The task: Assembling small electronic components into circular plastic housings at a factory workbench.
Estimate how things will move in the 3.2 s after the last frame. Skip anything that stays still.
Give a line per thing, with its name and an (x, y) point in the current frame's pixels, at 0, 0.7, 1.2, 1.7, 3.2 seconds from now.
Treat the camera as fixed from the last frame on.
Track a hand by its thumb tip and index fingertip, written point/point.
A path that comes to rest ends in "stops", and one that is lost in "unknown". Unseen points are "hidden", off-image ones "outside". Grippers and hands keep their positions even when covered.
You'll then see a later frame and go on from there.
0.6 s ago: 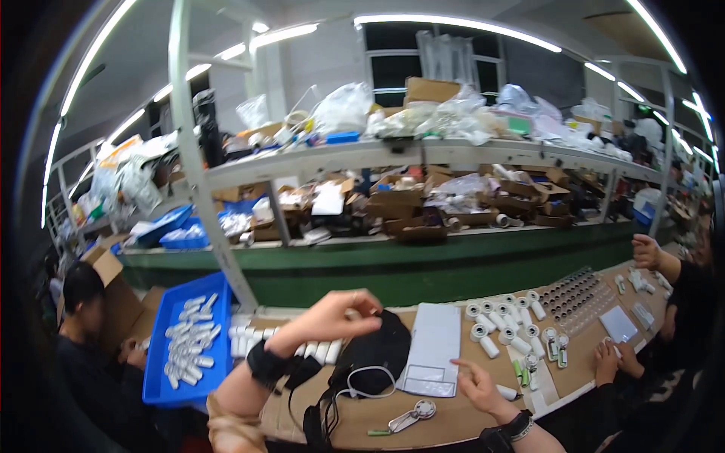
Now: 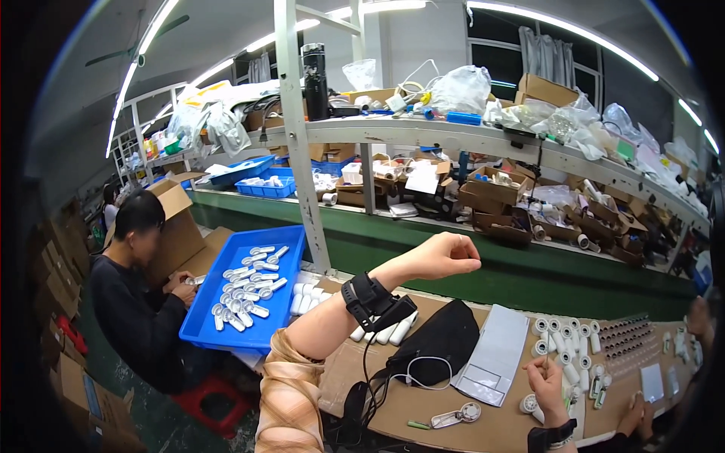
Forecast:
flat scraper blade with tan handle: hidden hidden (375, 122) (439, 186) hidden
thin metal pick tool: (546, 356) (532, 275) (532, 277) (532, 347) hidden
left hand: (477, 267)/(474, 263) (382, 122)/(378, 115) (364, 129)/(366, 123) (413, 187)/(414, 186) (662, 374)/(665, 367)
right hand: (529, 367)/(527, 369) (520, 296)/(521, 304) (523, 298)/(521, 306) (515, 362)/(512, 366) (557, 438)/(549, 441)

